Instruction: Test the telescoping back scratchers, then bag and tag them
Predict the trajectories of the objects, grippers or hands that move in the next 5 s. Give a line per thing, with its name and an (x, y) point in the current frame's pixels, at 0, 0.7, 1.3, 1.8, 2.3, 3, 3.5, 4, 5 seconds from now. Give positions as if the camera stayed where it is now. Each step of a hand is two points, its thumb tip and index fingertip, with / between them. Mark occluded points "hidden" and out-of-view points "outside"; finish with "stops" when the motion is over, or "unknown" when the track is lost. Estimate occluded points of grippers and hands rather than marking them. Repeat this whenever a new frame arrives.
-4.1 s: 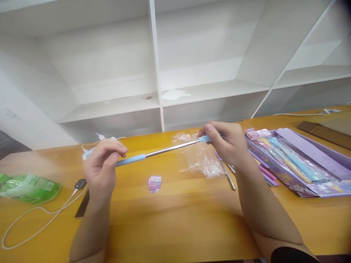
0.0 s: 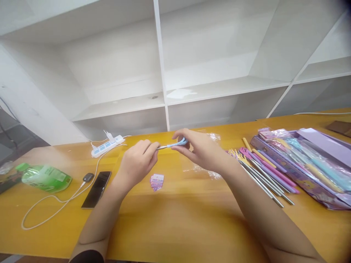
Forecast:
blue telescoping back scratcher: (158, 148) (150, 152) (154, 138) (161, 129) (184, 123) (199, 122) (183, 122) (169, 131) (158, 165)
left hand: (154, 150)/(158, 148) (142, 153)/(146, 157) (127, 145)/(131, 150) (114, 139)/(114, 142) (102, 136)/(102, 140) (103, 133)/(100, 142) (88, 135)/(86, 145) (110, 138)/(104, 155) (156, 154)/(151, 168)
right hand: (173, 148)/(173, 141) (175, 150)/(169, 152) (199, 132)/(187, 131) (230, 122)/(218, 122) (290, 116)/(274, 112) (323, 96)/(295, 103) (287, 103)/(287, 103) (229, 109)/(223, 117) (172, 164)/(164, 169)

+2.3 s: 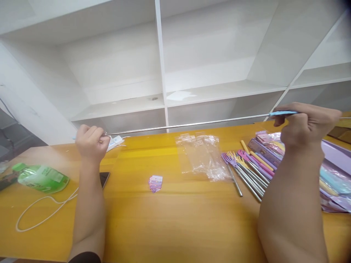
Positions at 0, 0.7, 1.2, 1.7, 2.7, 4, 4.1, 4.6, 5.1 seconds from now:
blue telescoping back scratcher: (184, 125) (199, 124) (183, 124) (169, 132) (157, 166) (157, 138) (162, 131) (168, 121) (183, 120)
left hand: (101, 136)/(102, 140) (102, 133)/(99, 142) (87, 135)/(84, 145) (110, 139)/(103, 155) (155, 155)/(150, 169) (143, 141)/(140, 144) (134, 137)/(131, 139) (111, 131)/(110, 132) (107, 131)/(105, 133)
right hand: (286, 120)/(271, 116) (318, 100)/(291, 107) (284, 107)/(284, 107) (227, 112)/(222, 119) (172, 165)/(163, 170) (192, 133)/(187, 133) (204, 125)/(199, 125) (238, 112)/(229, 114) (282, 115)/(265, 112)

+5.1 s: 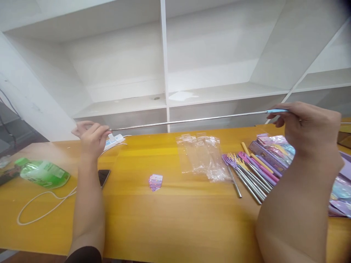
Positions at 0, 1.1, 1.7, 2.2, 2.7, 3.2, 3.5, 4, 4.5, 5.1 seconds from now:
blue telescoping back scratcher: (185, 121) (191, 115) (169, 125) (167, 128) (154, 149) (154, 144) (153, 143) (158, 132) (183, 116) (178, 116)
left hand: (109, 129)/(107, 131) (112, 129)/(102, 132) (122, 136)/(111, 137) (134, 137)/(126, 139) (156, 148)/(148, 150) (155, 145)/(148, 144) (153, 144)/(145, 144) (137, 135)/(129, 138) (111, 130)/(102, 132) (105, 128)/(97, 130)
right hand: (284, 118)/(267, 114) (277, 111)/(292, 100) (238, 115)/(237, 111) (228, 115)/(232, 109) (181, 147)/(175, 143) (179, 148)/(172, 148) (184, 145)/(178, 146) (205, 130)/(198, 127) (279, 112)/(264, 110) (265, 109)/(272, 100)

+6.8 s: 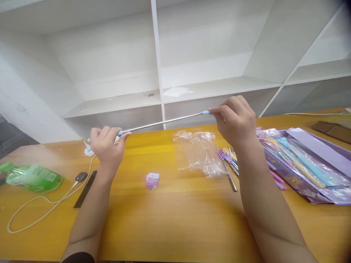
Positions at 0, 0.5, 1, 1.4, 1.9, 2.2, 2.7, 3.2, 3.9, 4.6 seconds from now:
blue telescoping back scratcher: (159, 123) (153, 133) (150, 144) (152, 142) (166, 145) (170, 150) (187, 122) (184, 124) (170, 146) (187, 135)
clear plastic bag: hidden hidden hidden hidden hidden hidden (183, 151) (178, 153) (158, 146) (155, 141)
left hand: (129, 131)/(123, 135) (137, 138)/(131, 139) (153, 145)/(147, 146) (154, 142)/(148, 143) (164, 158)/(164, 159) (178, 161)/(173, 159) (182, 180)/(186, 179) (177, 182)/(174, 178) (166, 155)/(164, 156) (162, 151)/(155, 128)
right hand: (213, 111)/(209, 115) (193, 124)/(187, 128) (167, 143)/(163, 148) (169, 140)/(167, 147) (180, 129)/(172, 133) (166, 140)/(164, 131) (188, 122)/(187, 129) (185, 128)/(187, 135) (164, 153)/(166, 151) (172, 138)/(170, 130)

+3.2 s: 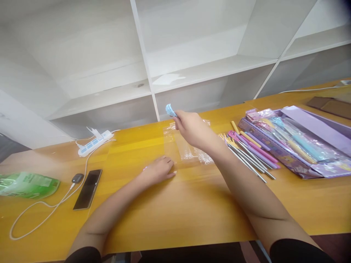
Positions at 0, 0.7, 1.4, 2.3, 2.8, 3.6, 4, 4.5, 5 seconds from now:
blue telescoping back scratcher: (174, 115) (162, 140) (177, 127) (167, 133) (164, 135) (145, 137) (141, 135) (128, 136) (120, 137)
clear plastic bag: (171, 146) (147, 142) (142, 137) (113, 142) (117, 140) (124, 135) (116, 131) (105, 135) (107, 136)
left hand: (174, 173)/(171, 170) (159, 148)/(158, 150) (152, 146)/(145, 122) (135, 144)/(127, 125) (138, 143)/(134, 127) (139, 135)/(138, 133) (123, 129)/(121, 126) (143, 136)/(145, 134) (147, 138)/(148, 135)
right hand: (175, 118)/(178, 126) (157, 147)/(158, 144) (161, 131)/(159, 123) (166, 136)/(168, 139) (162, 137)/(171, 132) (157, 142)/(164, 136) (166, 147)/(168, 142) (152, 140)/(161, 140) (155, 138)/(157, 142)

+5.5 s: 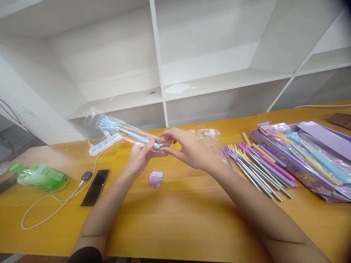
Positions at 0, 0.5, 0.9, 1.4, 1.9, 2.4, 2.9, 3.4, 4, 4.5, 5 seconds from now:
blue telescoping back scratcher: (132, 134) (134, 132) (143, 136) (143, 135) (145, 136) (138, 148) (136, 152) (137, 152) (149, 133) stops
clear plastic bag: (126, 131) (130, 130) (135, 129) (137, 132) (139, 131) (128, 144) (127, 148) (127, 150) (143, 126) stops
left hand: (155, 139)/(161, 141) (155, 140)/(161, 144) (163, 146)/(168, 151) (161, 142)/(166, 148) (162, 143)/(171, 153) (170, 161)/(172, 151) (170, 159)/(170, 153) (170, 158)/(170, 153) (166, 156)/(168, 152) (166, 154)/(166, 155) (165, 154)/(165, 158)
right hand: (163, 149)/(160, 140) (170, 151)/(169, 152) (165, 154)/(167, 155) (170, 160)/(170, 162) (165, 155)/(167, 155) (165, 156)/(164, 144) (163, 156)/(168, 148) (167, 154)/(168, 150) (165, 151)/(172, 148) (162, 155)/(170, 150) (163, 152)/(167, 159)

